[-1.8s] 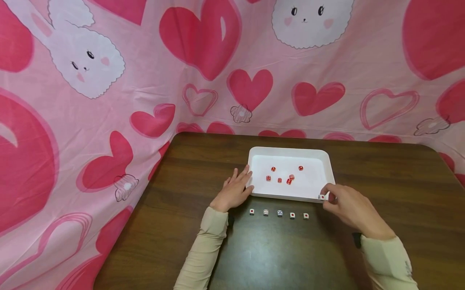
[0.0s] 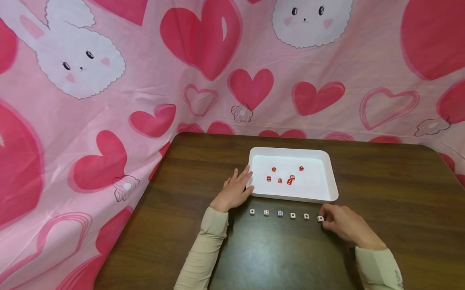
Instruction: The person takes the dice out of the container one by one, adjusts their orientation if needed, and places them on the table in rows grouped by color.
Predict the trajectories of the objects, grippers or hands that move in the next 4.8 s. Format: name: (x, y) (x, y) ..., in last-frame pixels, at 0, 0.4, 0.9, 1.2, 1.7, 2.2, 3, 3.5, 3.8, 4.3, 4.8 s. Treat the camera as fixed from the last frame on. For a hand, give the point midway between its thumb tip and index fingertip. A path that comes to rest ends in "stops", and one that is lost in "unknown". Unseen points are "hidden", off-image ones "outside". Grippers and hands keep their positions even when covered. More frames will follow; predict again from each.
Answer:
right hand: (325, 224) (324, 224) (325, 221) (333, 206) (323, 184) (320, 184) (319, 185) unknown

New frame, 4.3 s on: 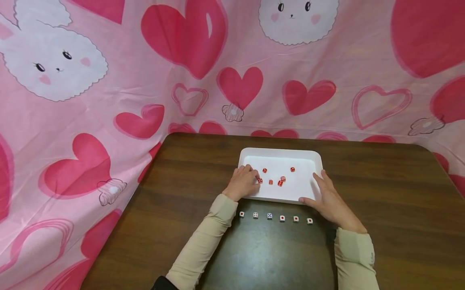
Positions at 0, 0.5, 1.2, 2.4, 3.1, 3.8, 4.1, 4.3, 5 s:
red die: (259, 180) (260, 181) (260, 181) (259, 180) (256, 181) (251, 186) (248, 191) (248, 195) (245, 205)
left hand: (259, 184) (260, 184) (258, 183) (259, 183) (256, 185) (250, 190) (247, 195) (246, 199) (243, 210)

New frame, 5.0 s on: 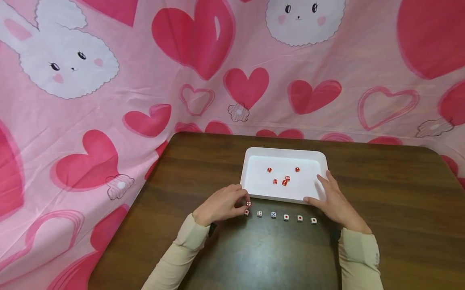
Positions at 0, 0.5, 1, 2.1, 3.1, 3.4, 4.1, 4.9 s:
red die: (248, 204) (246, 214) (244, 222) (243, 228) stops
left hand: (247, 208) (244, 219) (243, 227) (242, 233) (241, 234) (242, 234) (241, 215) (264, 172)

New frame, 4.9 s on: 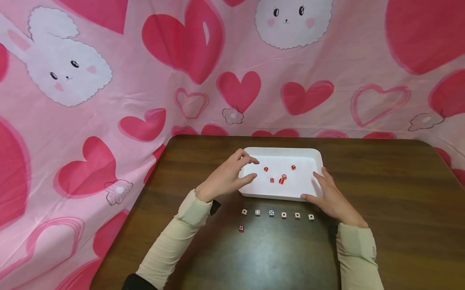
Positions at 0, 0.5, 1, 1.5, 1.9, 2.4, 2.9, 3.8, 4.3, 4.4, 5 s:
left hand: (257, 171) (264, 152) (268, 156) (266, 167) (265, 171) (266, 174) (266, 177) stops

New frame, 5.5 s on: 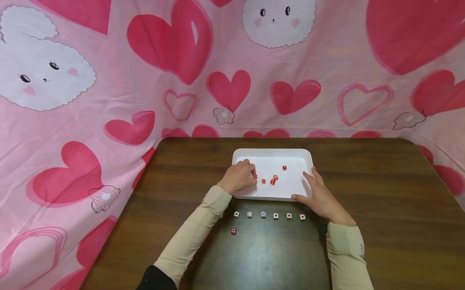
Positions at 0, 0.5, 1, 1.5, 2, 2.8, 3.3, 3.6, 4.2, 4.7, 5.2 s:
red die: (255, 176) (253, 176) (252, 179) (251, 182) (249, 186) (250, 196) (247, 202) (248, 209) (249, 220) (249, 227) (249, 230)
left hand: (254, 179) (252, 179) (250, 181) (249, 184) (248, 189) (247, 199) (246, 206) (246, 213) (248, 224) (248, 230) (248, 233)

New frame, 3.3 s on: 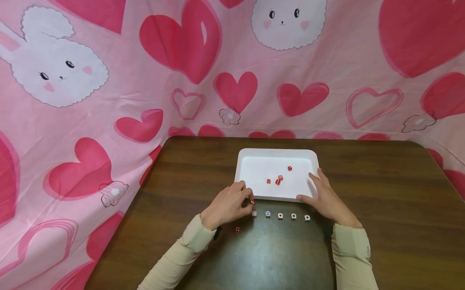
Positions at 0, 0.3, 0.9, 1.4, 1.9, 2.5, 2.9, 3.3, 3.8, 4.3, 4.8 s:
red die: (252, 202) (252, 208) (254, 220) (253, 226) (253, 229) stops
left hand: (251, 206) (251, 213) (252, 223) (252, 229) (252, 232) (251, 234) (251, 234) (251, 234) (251, 227) (251, 207) (264, 188)

